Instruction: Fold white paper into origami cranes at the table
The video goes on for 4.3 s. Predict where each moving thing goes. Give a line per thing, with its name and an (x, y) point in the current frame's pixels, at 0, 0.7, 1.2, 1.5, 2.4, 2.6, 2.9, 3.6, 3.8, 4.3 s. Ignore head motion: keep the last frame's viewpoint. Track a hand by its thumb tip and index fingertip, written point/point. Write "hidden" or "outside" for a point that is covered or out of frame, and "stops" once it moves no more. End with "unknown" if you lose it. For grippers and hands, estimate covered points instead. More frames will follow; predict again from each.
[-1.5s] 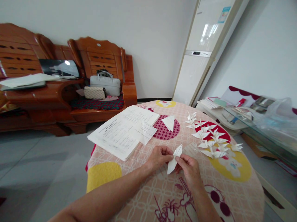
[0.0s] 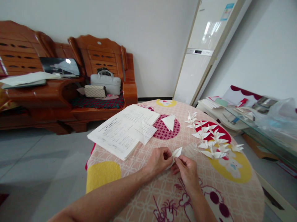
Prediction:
white origami paper: (175, 155) (174, 156) (176, 156) (176, 155) (174, 153) (173, 155) (172, 155) (172, 159) (173, 160) (173, 161)
right hand: (175, 157)/(172, 162) (173, 159)/(171, 160) (175, 157)/(174, 162) (175, 158)/(173, 161) (174, 158)/(173, 160) (175, 157)/(174, 160) (174, 158)/(173, 159) (173, 159)/(172, 165) (174, 158)/(174, 165) (174, 160)/(174, 168)

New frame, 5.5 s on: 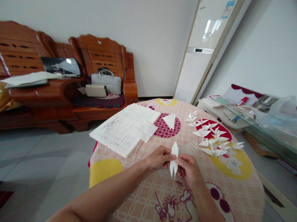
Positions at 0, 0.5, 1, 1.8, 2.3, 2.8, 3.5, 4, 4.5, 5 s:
left hand: (177, 156)/(172, 163) (175, 154)/(170, 159) (172, 150)/(168, 153) (174, 157)/(170, 160) (168, 159)/(167, 163) (166, 164)/(172, 165) (167, 172)/(171, 165) (169, 163)/(170, 166) (168, 158)/(168, 160) (167, 157)/(166, 159)
right hand: (176, 159)/(177, 167) (172, 163)/(176, 170) (178, 156)/(177, 157) (175, 156)/(175, 158) (173, 158)/(174, 149) (177, 163)/(172, 163) (175, 166)/(169, 166) (174, 163)/(170, 165) (173, 159)/(176, 166) (173, 158)/(174, 164)

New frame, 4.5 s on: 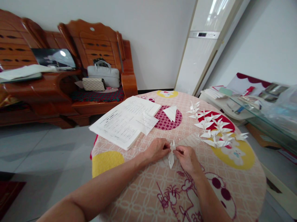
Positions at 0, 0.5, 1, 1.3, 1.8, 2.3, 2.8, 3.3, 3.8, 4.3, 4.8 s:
left hand: (169, 150)/(169, 152) (169, 149)/(167, 151) (168, 149)/(167, 150) (168, 149)/(167, 151) (168, 149)/(167, 150) (168, 150)/(171, 150) (168, 150)/(171, 150) (168, 149)/(168, 148) (170, 150)/(170, 146) (172, 151)/(170, 153) (176, 151)/(171, 154)
right hand: (174, 151)/(177, 158) (174, 150)/(175, 156) (174, 150)/(174, 153) (174, 149)/(174, 152) (174, 149)/(175, 152) (173, 151)/(175, 153) (174, 151)/(175, 153) (173, 151)/(175, 153) (172, 150)/(175, 149) (174, 151)/(176, 154) (175, 149)/(177, 156)

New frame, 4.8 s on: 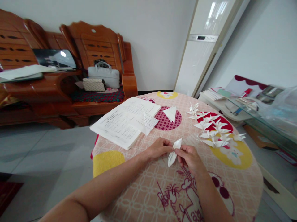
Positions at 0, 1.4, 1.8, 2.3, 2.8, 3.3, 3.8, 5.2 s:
white origami paper: (174, 152) (177, 143) (175, 149) (172, 153) (171, 154) (171, 154) (173, 155) (172, 146)
left hand: (176, 150)/(171, 154) (175, 147)/(174, 151) (174, 145)/(170, 151) (170, 150)/(168, 154) (169, 150)/(169, 151) (166, 159)/(172, 153) (169, 157)/(171, 155) (168, 148)/(167, 150)
right hand: (175, 149)/(177, 156) (178, 144)/(176, 149) (176, 146)/(174, 151) (173, 148)/(175, 156) (174, 151)/(173, 153) (178, 158)/(172, 152) (178, 158)/(172, 153) (174, 150)/(173, 153)

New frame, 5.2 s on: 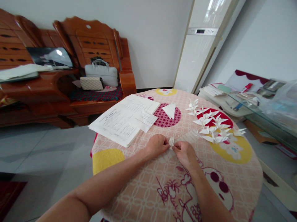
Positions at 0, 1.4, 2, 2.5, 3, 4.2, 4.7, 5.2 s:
white origami paper: (172, 142) (171, 143) (171, 142) (173, 141) (175, 140) (176, 136) stops
left hand: (167, 145)/(166, 147) (165, 146)/(166, 144) (169, 148)/(167, 146) (172, 144)/(170, 144) (174, 145)/(170, 145) (174, 141)/(171, 144) (174, 141)/(171, 139) (174, 141)/(172, 138)
right hand: (173, 146)/(173, 150) (173, 148)/(175, 149) (173, 148)/(174, 149) (173, 146)/(173, 150) (171, 146)/(171, 152) (176, 141)/(173, 148) (175, 141)/(173, 149) (178, 140)/(173, 147)

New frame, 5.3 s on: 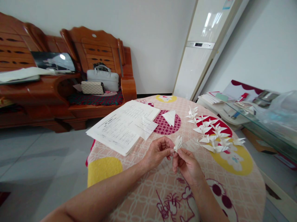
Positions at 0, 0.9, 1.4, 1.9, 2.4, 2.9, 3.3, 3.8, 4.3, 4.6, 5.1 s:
left hand: (176, 151)/(173, 148) (175, 151)/(174, 150) (174, 148)/(173, 152) (176, 150)/(172, 151) (176, 153)/(174, 152) (176, 151)/(174, 150) (177, 152)/(174, 151) (177, 152)/(173, 152) (177, 150)/(173, 152) (176, 150)/(173, 151) (176, 153)/(174, 154)
right hand: (179, 150)/(175, 157) (177, 151)/(174, 159) (177, 152)/(173, 160) (175, 154)/(173, 160) (175, 156)/(175, 160) (177, 154)/(176, 157) (177, 154)/(175, 155) (177, 153)/(174, 154) (176, 152)/(176, 153) (177, 152)/(175, 153) (179, 154)/(178, 154)

